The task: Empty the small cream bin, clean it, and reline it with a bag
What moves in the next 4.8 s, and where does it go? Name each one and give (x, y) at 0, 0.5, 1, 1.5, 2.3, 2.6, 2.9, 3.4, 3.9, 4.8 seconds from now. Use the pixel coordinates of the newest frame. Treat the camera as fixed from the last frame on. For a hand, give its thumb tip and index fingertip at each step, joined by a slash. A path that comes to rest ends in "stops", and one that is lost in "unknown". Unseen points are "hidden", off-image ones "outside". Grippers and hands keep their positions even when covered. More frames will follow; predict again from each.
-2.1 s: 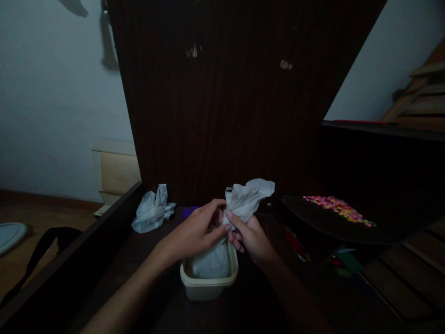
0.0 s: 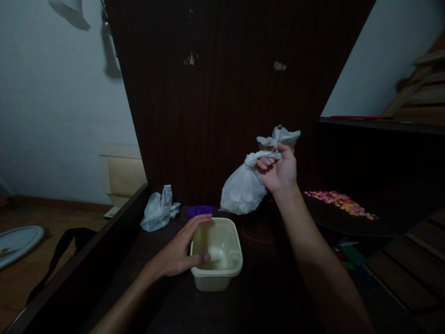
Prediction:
knotted white trash bag: (246, 183) (233, 194) (227, 208) (225, 208) (239, 213) (239, 213) (239, 213) (237, 209) (242, 209) (241, 206)
thin red bin rim ring: (257, 229) (257, 229) (257, 229) (257, 229) (263, 232) (274, 245) (266, 258) hidden hidden hidden
left hand: (210, 258)/(213, 222) (209, 262)/(210, 222) (200, 259)/(201, 218) (193, 295)/(197, 223) (206, 289)/(196, 222) (205, 288)/(196, 223) (204, 288)/(196, 223) (203, 291)/(194, 221) (204, 301)/(197, 227) (208, 304)/(196, 227)
right hand: (276, 138)/(276, 152) (249, 160)/(249, 171) (226, 208)/(225, 200) (227, 221)/(229, 208) (252, 229)/(262, 216) (258, 248)/(265, 233) (251, 271)/(253, 250) (238, 234)/(233, 217) (238, 222)/(233, 208) (205, 212)/(200, 211)

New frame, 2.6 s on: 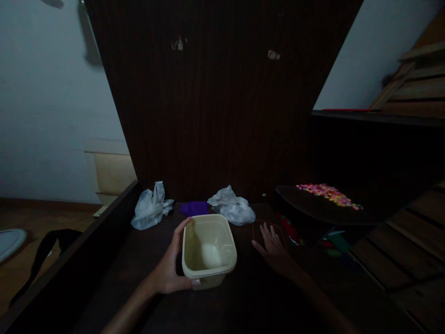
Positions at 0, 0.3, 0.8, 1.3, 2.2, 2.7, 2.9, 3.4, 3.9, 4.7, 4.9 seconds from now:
purple cloth: (195, 209) (195, 209) (195, 209) (195, 209) (190, 209) (191, 209) (191, 209) (191, 209) (190, 208) (208, 209) (216, 209)
thin red bin rim ring: (267, 238) (259, 251) hidden hidden hidden hidden hidden hidden hidden hidden hidden
left hand: (198, 284)/(189, 219) (197, 285)/(188, 220) (196, 288)/(187, 218) (197, 297)/(190, 223) (202, 299)/(189, 224) (202, 301)/(190, 223) (202, 299)/(190, 224) (202, 301)/(190, 224) (202, 299)/(191, 224) (201, 286)/(187, 221) (201, 282)/(185, 221)
right hand: (251, 241)/(258, 226) (245, 263)/(247, 243) (232, 228)/(227, 212) (232, 217)/(226, 203) (199, 208)/(193, 207) (193, 211)/(194, 205) (193, 210)/(195, 204) (190, 210)/(192, 205) (190, 205)/(193, 206) unknown

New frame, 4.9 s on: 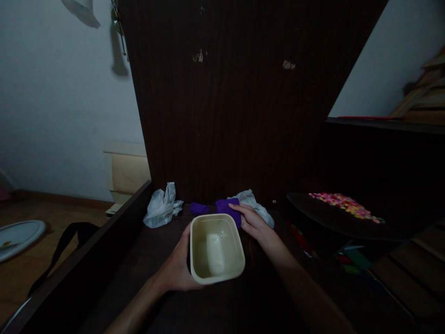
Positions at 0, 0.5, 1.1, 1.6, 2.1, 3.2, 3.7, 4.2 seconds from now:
purple cloth: (229, 211) (246, 219) (211, 267) (214, 264) (212, 261) (219, 250) (216, 258) (214, 261)
left hand: (210, 284)/(197, 221) (207, 274)/(197, 221) (208, 268)/(199, 221) (208, 275)/(200, 228) (209, 272)/(202, 229) (212, 276)/(202, 230) (210, 270)/(200, 229) unknown
right hand: (228, 201)/(225, 209) (249, 203)/(244, 201) (211, 275)/(204, 275) (188, 308)/(195, 275) (193, 315)/(204, 291) (182, 326)/(185, 255) (185, 306)/(189, 271) (191, 311)/(192, 276)

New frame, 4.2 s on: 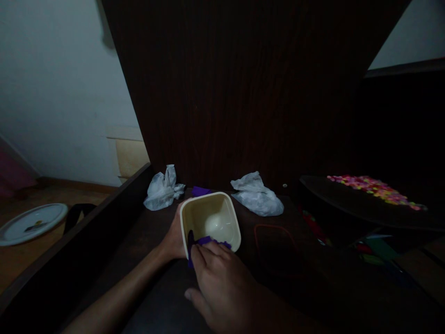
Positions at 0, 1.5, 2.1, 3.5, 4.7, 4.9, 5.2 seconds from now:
purple cloth: (208, 246) (204, 250) (208, 256) (213, 249) (210, 261) stops
right hand: (185, 296)/(189, 260) (177, 300)/(193, 266) (209, 301)/(213, 273) (218, 233)/(215, 229) (213, 246)/(206, 236) (215, 252)/(206, 252) (210, 276)/(211, 271)

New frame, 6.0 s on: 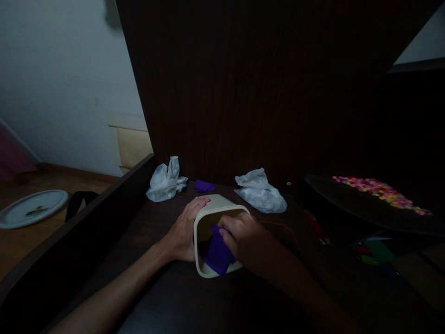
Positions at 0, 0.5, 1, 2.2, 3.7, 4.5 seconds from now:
purple cloth: (219, 251) (214, 247) (216, 249) (216, 252) (214, 246) (216, 271)
right hand: (223, 232)/(218, 233) (224, 249)/(217, 256) (222, 241)/(207, 237) (218, 237)/(202, 227) (208, 256)/(210, 240) (209, 307)/(199, 256)

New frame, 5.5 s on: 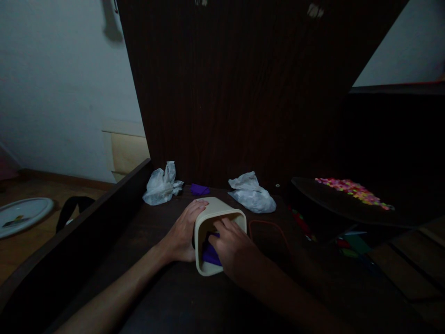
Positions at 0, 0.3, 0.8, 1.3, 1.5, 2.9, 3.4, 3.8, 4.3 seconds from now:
purple cloth: (211, 253) (213, 237) (211, 240) (209, 244) (208, 247) (215, 226) (213, 227) (215, 231) (209, 240)
left hand: (210, 255)/(207, 210) (210, 255)/(206, 208) (211, 255)/(208, 210) (209, 248)/(204, 208) (208, 249)/(200, 204) (209, 258)/(202, 207) (210, 261)/(205, 210) (210, 262)/(204, 211) (208, 245)/(200, 206)
right hand: (215, 247)/(212, 249) (213, 256)/(214, 259) unknown

